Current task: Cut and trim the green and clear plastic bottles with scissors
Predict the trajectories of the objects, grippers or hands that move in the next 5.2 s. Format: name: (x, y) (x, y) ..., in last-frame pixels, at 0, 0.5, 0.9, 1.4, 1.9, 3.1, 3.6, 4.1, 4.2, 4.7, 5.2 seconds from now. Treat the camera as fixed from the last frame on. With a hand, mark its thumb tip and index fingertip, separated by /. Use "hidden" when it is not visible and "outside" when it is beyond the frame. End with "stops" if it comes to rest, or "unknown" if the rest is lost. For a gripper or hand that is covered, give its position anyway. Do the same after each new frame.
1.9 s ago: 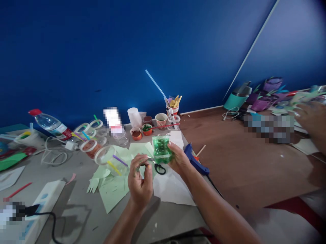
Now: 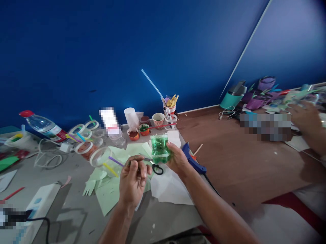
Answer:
left hand: (136, 161)/(143, 158) (158, 243)/(161, 236) outside (148, 178)/(156, 176) (151, 170)/(153, 164) outside (151, 168)/(155, 164) (151, 164)/(154, 159) (148, 165)/(153, 160) (151, 182)/(150, 166) (139, 176)/(150, 166)

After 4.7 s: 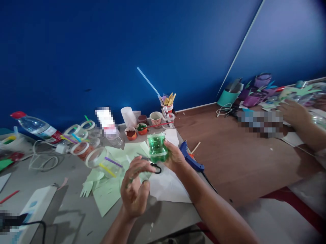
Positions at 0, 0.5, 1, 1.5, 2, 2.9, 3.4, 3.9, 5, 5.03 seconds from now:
green plastic bottle piece: (158, 148) (158, 148) (159, 147) (158, 148) (158, 149) (158, 149) (158, 148) (156, 151) (147, 154) (147, 154)
left hand: (148, 182)/(147, 166) (136, 176)/(147, 166) unknown
right hand: (163, 140)/(158, 141) (163, 140)/(158, 141) (163, 140)/(159, 141) (163, 141)/(159, 141) (163, 141)/(158, 141) (162, 141)/(156, 141) (163, 140)/(158, 141) (158, 143)/(155, 143) (151, 151)/(150, 142) (151, 151)/(150, 142)

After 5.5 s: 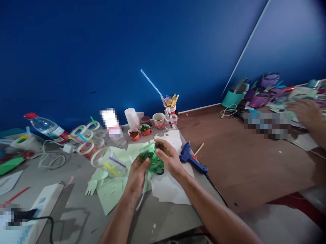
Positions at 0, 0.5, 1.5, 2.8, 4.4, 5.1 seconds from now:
green plastic bottle piece: (151, 157) (142, 154) (141, 153) (136, 156) stops
black-handled scissors: (158, 170) (158, 170) (156, 157) (155, 159) (156, 158) (148, 162)
left hand: (151, 156)/(151, 150) (142, 154)/(140, 150) (141, 154)/(138, 149) (137, 152)/(134, 149) (139, 154)/(138, 151) (136, 155)/(136, 151)
right hand: (155, 150)/(155, 141) (158, 150)/(155, 145) (161, 158)/(158, 153) (166, 159)/(157, 163) (156, 161)/(158, 165) (144, 172)/(150, 168)

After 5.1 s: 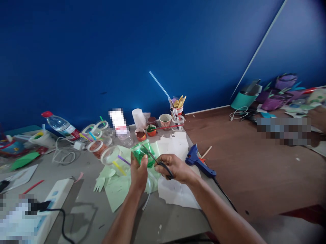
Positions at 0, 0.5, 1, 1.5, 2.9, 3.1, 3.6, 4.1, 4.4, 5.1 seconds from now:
green plastic bottle piece: (144, 155) (149, 154) (145, 153) (147, 154) (152, 154) (153, 155) (160, 159) (162, 152) (160, 154) (160, 155)
black-handled scissors: (157, 163) (167, 153) (167, 160) (168, 159) (163, 163) (165, 165) (167, 172) stops
left hand: (143, 155)/(143, 151) (150, 155)/(149, 151) (148, 154)/(145, 153) (155, 155)/(151, 150) (146, 153)/(150, 146) (149, 154)/(151, 146) (157, 159)/(159, 151) (151, 157)/(151, 153) (149, 156)/(151, 154) (149, 157)/(152, 156)
right hand: (152, 172)/(157, 169) (170, 154)/(162, 156) (170, 160)/(162, 165) (168, 157)/(164, 164) (167, 158)/(168, 157) (168, 157)/(169, 161) (160, 156)/(156, 152) (159, 159)/(162, 142) (158, 161)/(160, 143) (158, 161)/(160, 146)

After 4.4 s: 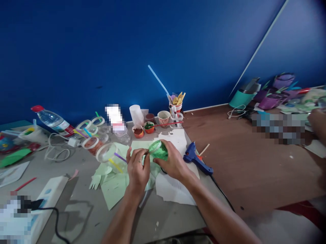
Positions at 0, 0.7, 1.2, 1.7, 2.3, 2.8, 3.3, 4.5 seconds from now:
green plastic bottle piece: (158, 151) (158, 152) (158, 150) (160, 152) (158, 150) (158, 152) (158, 159) (158, 154)
right hand: (155, 159)/(158, 141) (155, 159)/(158, 143) (155, 157)/(160, 141) (156, 154)/(162, 141) (155, 157)/(160, 141) (156, 158)/(159, 143) (152, 161)/(154, 149) (154, 160)/(158, 144)

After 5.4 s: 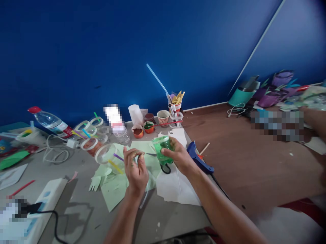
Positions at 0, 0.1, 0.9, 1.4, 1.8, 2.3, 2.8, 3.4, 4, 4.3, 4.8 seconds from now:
green plastic bottle piece: (163, 150) (162, 150) (158, 154) (158, 160) (158, 159) (162, 145) (157, 150) (156, 150) (157, 151) (165, 146) (161, 147)
left hand: (141, 156)/(144, 153) (142, 154)/(144, 149) (148, 155)/(150, 154) (145, 156)/(148, 156) (146, 157)/(148, 156) (147, 149)/(151, 153) (150, 153)/(147, 157) (152, 156)/(148, 159) (149, 157)/(150, 159) (155, 159)/(157, 162) (152, 152)/(153, 153)
right hand: (160, 150)/(161, 139) (158, 151)/(162, 138) (155, 159)/(158, 143) (152, 160)/(154, 152) (153, 160)/(154, 150) (159, 152)/(164, 135) (157, 156)/(156, 140) (157, 156)/(154, 141) (158, 157)/(156, 142) (163, 150)/(164, 136) (159, 153)/(160, 136)

